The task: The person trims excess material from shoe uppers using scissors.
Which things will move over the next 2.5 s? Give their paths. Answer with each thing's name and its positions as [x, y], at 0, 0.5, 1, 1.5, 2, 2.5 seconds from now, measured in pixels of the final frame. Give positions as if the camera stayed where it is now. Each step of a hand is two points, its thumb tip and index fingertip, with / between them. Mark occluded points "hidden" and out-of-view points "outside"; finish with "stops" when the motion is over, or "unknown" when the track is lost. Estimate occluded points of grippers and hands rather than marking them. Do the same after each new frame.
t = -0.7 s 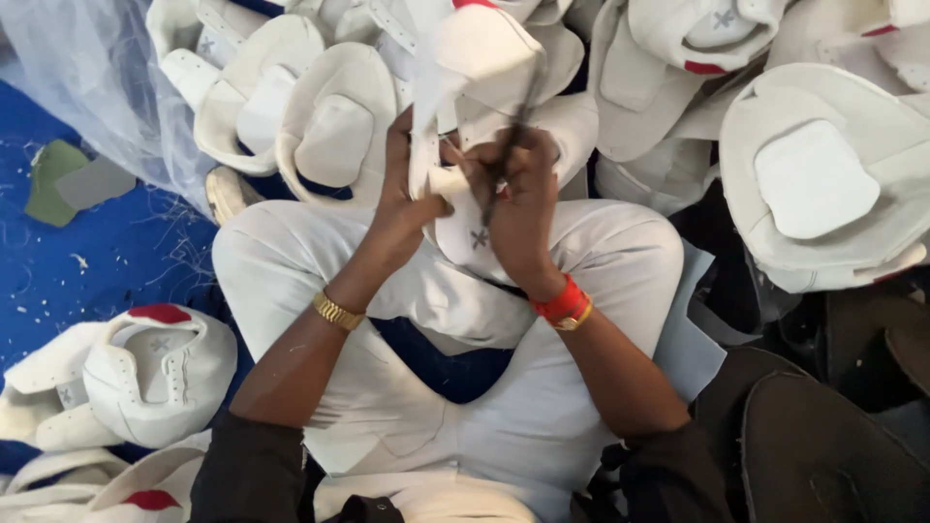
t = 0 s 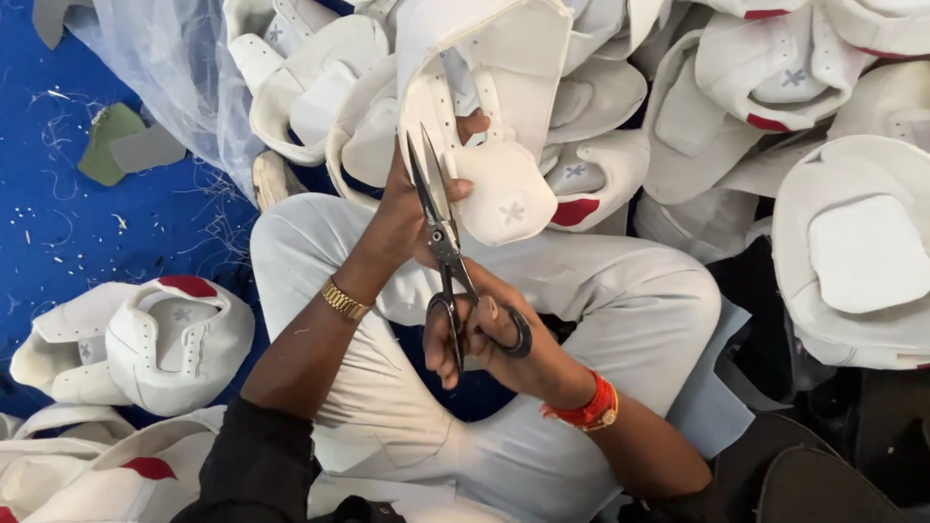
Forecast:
black-handled scissors: [448, 254] [454, 243] [457, 245] [455, 243] [544, 220] [621, 169]
left hand: [461, 188]/[444, 103] [480, 201]/[466, 115] [484, 204]/[480, 132] [483, 205]/[482, 132] [436, 136]/[453, 112] outside
right hand: [494, 301]/[432, 249] [501, 278]/[426, 248] [502, 278]/[432, 252] [496, 283]/[429, 248] [483, 270]/[516, 203] [553, 197]/[609, 154]

